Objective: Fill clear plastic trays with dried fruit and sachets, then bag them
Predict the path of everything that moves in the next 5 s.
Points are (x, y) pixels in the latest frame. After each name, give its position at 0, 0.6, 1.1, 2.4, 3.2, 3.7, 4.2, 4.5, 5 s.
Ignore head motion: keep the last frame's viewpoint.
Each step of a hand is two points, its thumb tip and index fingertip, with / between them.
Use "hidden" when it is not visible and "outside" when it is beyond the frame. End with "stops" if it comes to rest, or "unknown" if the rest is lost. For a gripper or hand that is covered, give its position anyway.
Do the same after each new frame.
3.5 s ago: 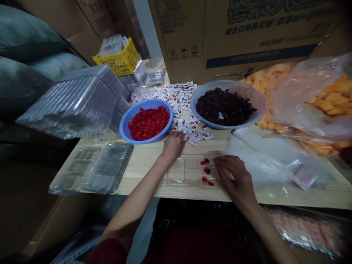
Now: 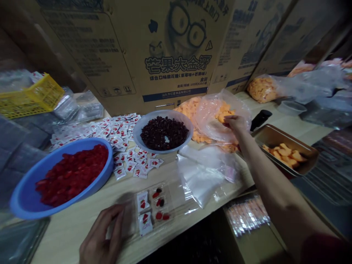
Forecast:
orange mango-shaped piece: (227, 120) (127, 223) (129, 236) stops
orange mango-shaped piece: hidden hidden hidden hidden (108, 216) (123, 225) (120, 225) stops
clear plastic lid: (19, 242) (19, 242) (19, 242) (19, 242) (19, 242) (19, 242) (19, 242) outside outside
left hand: (124, 219)/(124, 210) (116, 234)/(121, 219) (113, 242)/(120, 232) unknown
right hand: (222, 117)/(223, 118) (124, 230)/(124, 224) (127, 235)/(115, 235) (284, 144)/(287, 145) (122, 214)/(130, 204) (128, 223)/(122, 226) (136, 215)/(135, 206) (140, 221)/(142, 210) (139, 230)/(140, 220)

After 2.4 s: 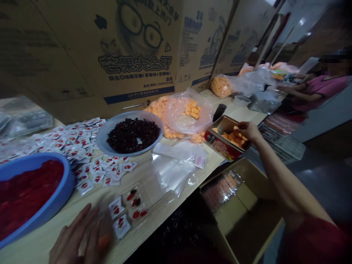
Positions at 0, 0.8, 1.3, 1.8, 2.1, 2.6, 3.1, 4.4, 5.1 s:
clear plastic compartment tray: (121, 216) (121, 216) (121, 216) (121, 216) (121, 216) (121, 216) (121, 216) (125, 231) (110, 243)
white and red sachet: (116, 208) (116, 208) (116, 208) (116, 208) (116, 208) (116, 208) (116, 208) (119, 222) (101, 236)
white and red sachet: (121, 226) (121, 226) (121, 226) (121, 226) (121, 226) (121, 226) (121, 226) (124, 246) (117, 245)
orange mango-shaped piece: (103, 241) (103, 241) (103, 241) (103, 241) (103, 241) (103, 241) (103, 241) (107, 262) outside
orange mango-shaped piece: hidden (71, 233) (94, 238) (90, 239) (90, 239) (90, 239) (90, 239) (92, 250) outside
clear plastic lid: outside outside outside outside outside outside outside (116, 238) (106, 244)
red dried fruit pieces: (140, 213) (140, 213) (140, 213) (140, 213) (140, 213) (140, 213) (140, 213) (144, 229) (134, 220)
right hand: (234, 130)/(236, 130) (88, 225)/(99, 213) (100, 234)/(93, 238) (104, 220)/(105, 213) (112, 225)/(115, 215) (110, 235)/(113, 225) outside/(70, 263) (133, 209)/(130, 197) (165, 185)/(166, 183)

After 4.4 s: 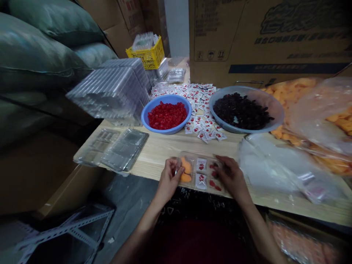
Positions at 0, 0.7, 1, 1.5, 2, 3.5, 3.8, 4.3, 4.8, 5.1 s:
clear plastic compartment tray: (201, 173) (191, 170) (188, 169) (202, 164) (215, 167) (232, 174) (238, 174) (236, 175) (239, 173) (250, 178)
white and red sachet: (201, 165) (191, 162) (187, 161) (201, 156) (218, 158) (234, 165) (241, 166) (239, 166) (243, 165) (252, 165)
white and red sachet: (201, 181) (196, 176) (193, 175) (208, 169) (224, 173) (241, 182) (248, 184) (246, 181) (258, 180) (265, 180)
orange mango-shaped piece: (186, 178) (181, 185) (178, 184) (192, 179) (208, 179) (225, 187) (231, 190) (229, 189) (236, 189) (248, 192)
orange mango-shaped piece: (186, 166) (179, 171) (174, 171) (189, 166) (203, 166) (219, 172) (225, 174) (223, 174) (228, 174) (241, 178)
clear plastic lid: (201, 172) (192, 169) (188, 168) (203, 164) (217, 166) (235, 173) (241, 173) (239, 174) (242, 172) (254, 177)
clear plastic bag: (278, 169) (278, 169) (276, 164) (275, 165) (277, 166) (273, 168) (275, 168) (271, 168) (262, 169) (263, 174)
red dried fruit pieces: (215, 185) (211, 172) (207, 170) (224, 167) (239, 170) hidden hidden hidden hidden hidden
left hand: (183, 168)/(178, 163) (185, 175)/(181, 165) (182, 175)/(177, 166) (195, 170)/(191, 162) (210, 170)/(203, 160) (227, 176)/(218, 166) (233, 179)/(224, 169) (232, 179)/(222, 168) (237, 182)/(231, 171) (246, 189)/(247, 184)
right hand: (215, 166)/(215, 156) (248, 172)/(248, 172) (256, 177)/(256, 183) (248, 168)/(255, 179) (254, 170)/(255, 173) (248, 176)/(248, 173) (255, 175)/(252, 177) (261, 180)/(257, 182) (252, 184)/(250, 186) (257, 171)/(251, 175)

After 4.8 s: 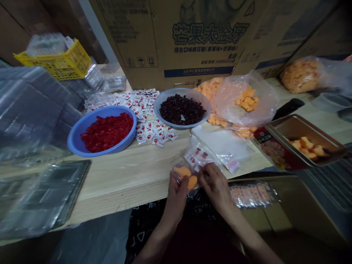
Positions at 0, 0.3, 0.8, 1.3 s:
clear plastic compartment tray: (193, 166) (201, 167) (208, 159) (215, 157)
white and red sachet: (191, 158) (197, 156) (206, 151) (211, 151)
white and red sachet: (204, 167) (209, 164) (216, 159) (223, 159)
orange mango-shaped piece: (192, 182) (200, 180) (210, 169) hidden
orange mango-shaped piece: (183, 172) (193, 171) (201, 164) hidden
clear plastic lid: (193, 165) (201, 166) (208, 159) (215, 157)
clear plastic bag: (203, 157) (204, 162) (205, 160) (213, 158)
left hand: (189, 176)/(185, 167) (195, 180)/(198, 174) (190, 170)/(184, 170) (200, 162)/(197, 160)
right hand: (202, 172)/(201, 174) (203, 159)/(200, 164) (197, 175)/(193, 179) (214, 180)/(205, 167)

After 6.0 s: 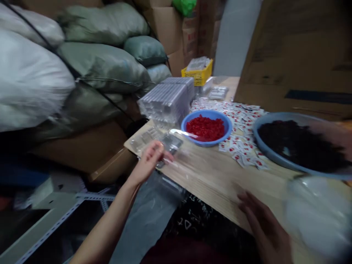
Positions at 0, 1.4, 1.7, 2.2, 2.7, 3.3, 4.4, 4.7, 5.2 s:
clear plastic compartment tray: (184, 155) (237, 188) stops
red dried fruit piece: hidden (234, 151) (258, 190) stops
dark dried fruit piece: hidden hidden (321, 149) (256, 186) stops
red dried fruit piece: hidden hidden hidden hidden hidden (257, 185) (255, 197) stops
dark dried fruit piece: hidden hidden hidden hidden hidden (280, 188) (258, 197) stops
left hand: (164, 148)/(163, 150) (235, 154)/(235, 150) (264, 191)/(263, 193) (220, 131)/(220, 128) (211, 138)/(207, 138) (255, 185)/(256, 184) (216, 136)/(217, 134) (210, 135)/(212, 135) (216, 128)/(214, 128)
right hand: (249, 210)/(251, 195) (316, 155)/(310, 154) (324, 153)/(320, 149) (259, 188)/(253, 185) (319, 157)/(309, 155) (286, 189)/(282, 189) (283, 210)/(274, 205) (285, 221)/(275, 213) (285, 217)/(273, 212)

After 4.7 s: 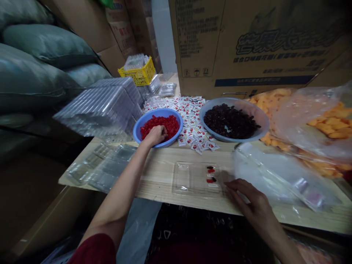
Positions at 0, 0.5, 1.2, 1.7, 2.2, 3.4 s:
red dried fruit pieces: hidden (167, 126) (217, 189) (215, 189) (215, 189) hidden
white and red sachet: hidden hidden hidden (201, 144) (196, 166) (201, 175)
white and red sachet: hidden hidden hidden hidden (210, 147) (204, 192)
left hand: (166, 135)/(168, 135) (168, 127)/(168, 127) (218, 190)/(221, 191) (204, 147)/(203, 145) (196, 162)/(202, 163) (205, 190)/(204, 191)
right hand: (232, 192)/(225, 188) (231, 189)/(224, 187) (226, 196)/(218, 193) (222, 154)/(217, 152) (214, 148)/(210, 147) (220, 204)/(214, 192)

